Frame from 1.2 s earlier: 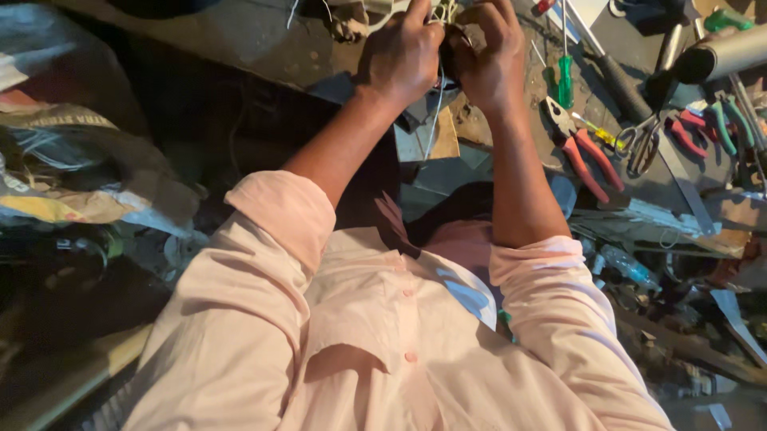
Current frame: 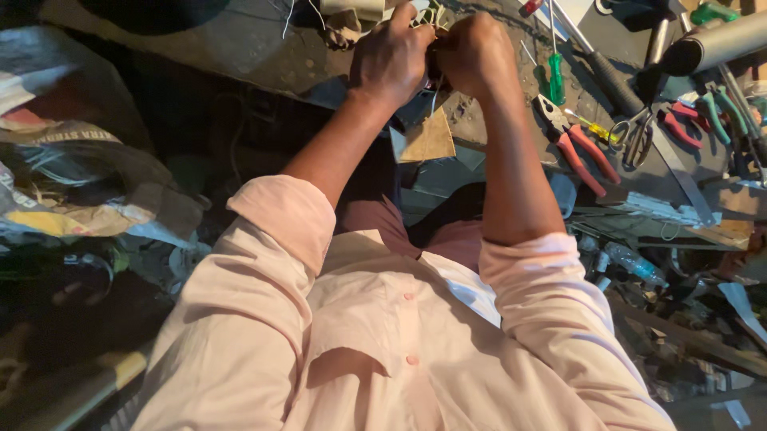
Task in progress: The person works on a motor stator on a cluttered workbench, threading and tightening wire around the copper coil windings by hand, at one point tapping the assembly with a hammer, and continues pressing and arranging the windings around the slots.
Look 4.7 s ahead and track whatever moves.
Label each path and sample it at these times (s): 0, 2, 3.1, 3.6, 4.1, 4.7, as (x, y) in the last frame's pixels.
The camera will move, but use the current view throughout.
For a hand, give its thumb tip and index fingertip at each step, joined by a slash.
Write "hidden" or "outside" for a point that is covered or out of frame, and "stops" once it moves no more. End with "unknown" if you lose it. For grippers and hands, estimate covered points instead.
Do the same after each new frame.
white binding string: (434, 101) hidden (435, 98) (458, 32) (456, 39) (454, 47)
left hand: (424, 41)/(427, 41) (421, 47)/(418, 52) (424, 44)/(429, 40) (428, 30)/(427, 27) (430, 40)/(426, 38) (447, 26)/(428, 35)

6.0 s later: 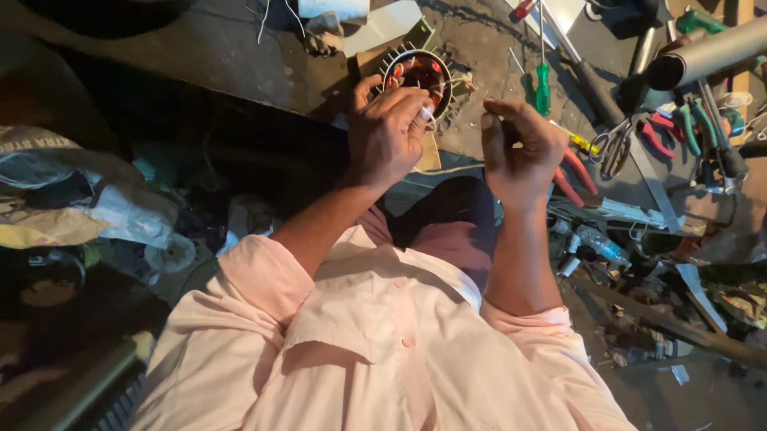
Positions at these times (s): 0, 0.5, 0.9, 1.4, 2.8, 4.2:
white binding string: (449, 169) (442, 165) (437, 173) (444, 148) (439, 146) (437, 134)
left hand: (428, 103)/(427, 99) (425, 99)/(427, 92) (413, 106)/(421, 97) (421, 111)/(421, 108) (419, 115)/(418, 117) (418, 114)/(423, 111)
right hand: (492, 113)/(492, 109) (472, 125)/(472, 121) (464, 127)/(467, 110) (481, 113)/(475, 104) (435, 86)/(440, 64) (461, 69)/(461, 67)

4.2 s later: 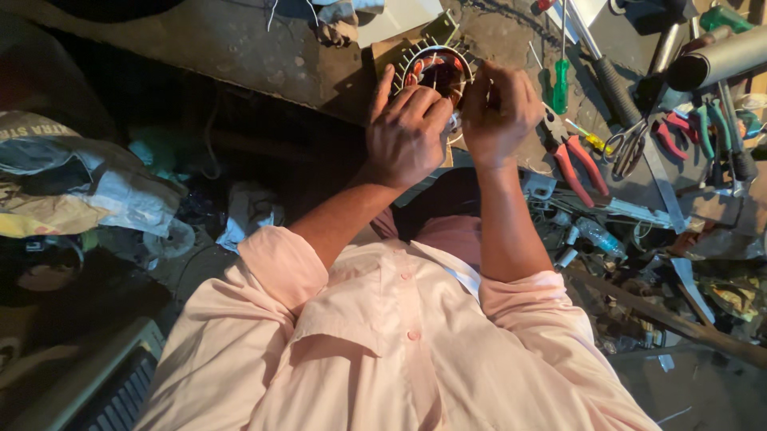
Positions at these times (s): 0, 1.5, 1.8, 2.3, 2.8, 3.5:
white binding string: (455, 136) (461, 126) (460, 129) (452, 125) (436, 61) (459, 30)
left hand: (438, 116)/(442, 113) (434, 113)/(436, 117) (434, 117)/(428, 124) (437, 79)/(439, 81) outside/(431, 5) outside
right hand: (484, 70)/(485, 69) (473, 53)/(476, 54) (462, 50)/(466, 45) (468, 30)/(468, 28) (464, 27)/(459, 19) (472, 117)/(475, 66)

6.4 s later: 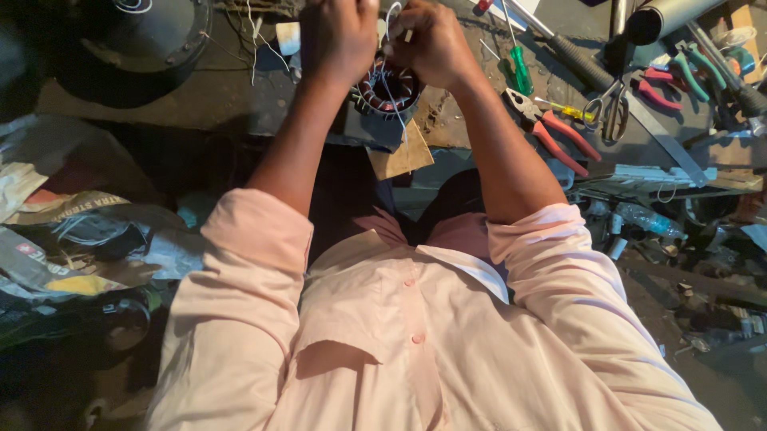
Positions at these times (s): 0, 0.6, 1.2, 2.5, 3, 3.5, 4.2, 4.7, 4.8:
white binding string: (388, 74) (392, 98) (397, 109) (405, 107) (419, 96) (461, 127) (520, 170) (442, 136) (437, 147)
left hand: outside/(361, 9) (369, 74)/(376, 58) (374, 64)/(383, 52) unknown
right hand: (384, 47)/(387, 36) (376, 34)/(382, 24) (395, 71)/(399, 65) (404, 135)/(401, 139) (444, 83)/(439, 89) unknown

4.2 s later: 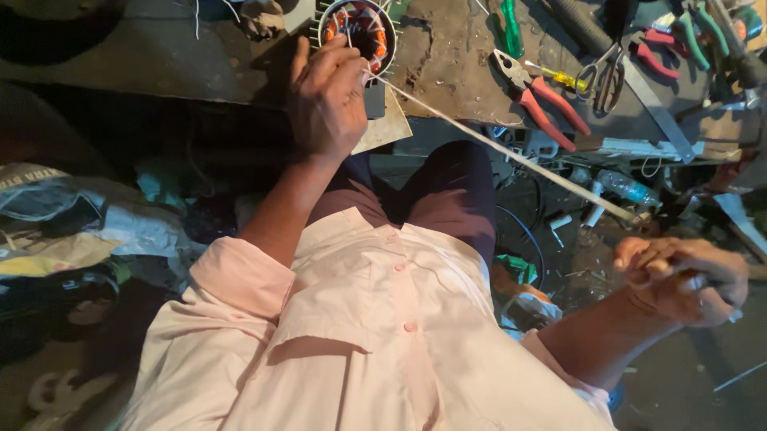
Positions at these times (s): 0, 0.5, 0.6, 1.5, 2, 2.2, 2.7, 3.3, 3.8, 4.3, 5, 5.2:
white binding string: (503, 150) (418, 109) (412, 121) (376, 69) (378, 74) (378, 75) (378, 77) (377, 69) (386, 98) (382, 111) (389, 111) (394, 108)
left hand: (357, 71)/(364, 60) (361, 68)/(366, 61) (360, 66)/(364, 60) (363, 60)/(358, 50) (361, 65)/(356, 55) (359, 64)/(357, 54) (359, 66)/(357, 60) (360, 73)/(354, 62) (358, 56)/(357, 52) (358, 54)/(358, 52) (362, 61)/(359, 61) (355, 58)/(354, 55)
right hand: (694, 275)/(677, 251) (460, 64)/(461, 50) (434, 59)/(432, 56) (398, 82)/(391, 70) outside (403, 4)/(398, 0) (386, 15)/(386, 10) outside (415, 51)/(414, 46) (403, 69)/(405, 62) (407, 64)/(397, 59) (423, 10)/(409, 1)

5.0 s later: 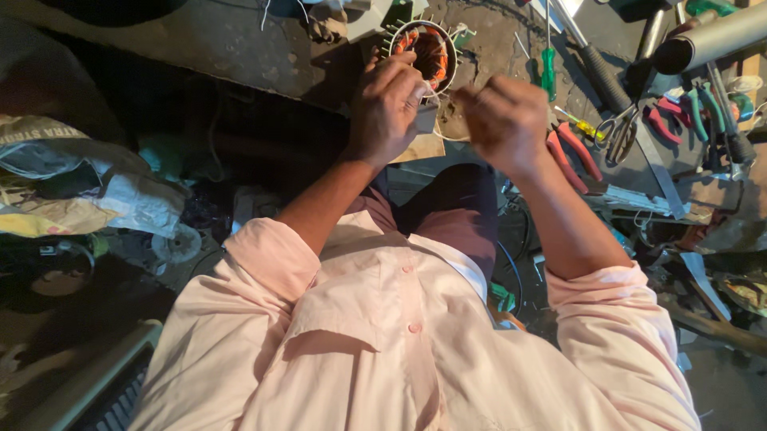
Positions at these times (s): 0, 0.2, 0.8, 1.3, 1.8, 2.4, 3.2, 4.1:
white binding string: (441, 134) (446, 133) (431, 101) stops
right hand: (469, 96)/(462, 90) (492, 53)/(484, 43) (459, 46)/(458, 34) (451, 56)/(449, 31) (454, 54)/(453, 33) (454, 52)/(447, 40) stops

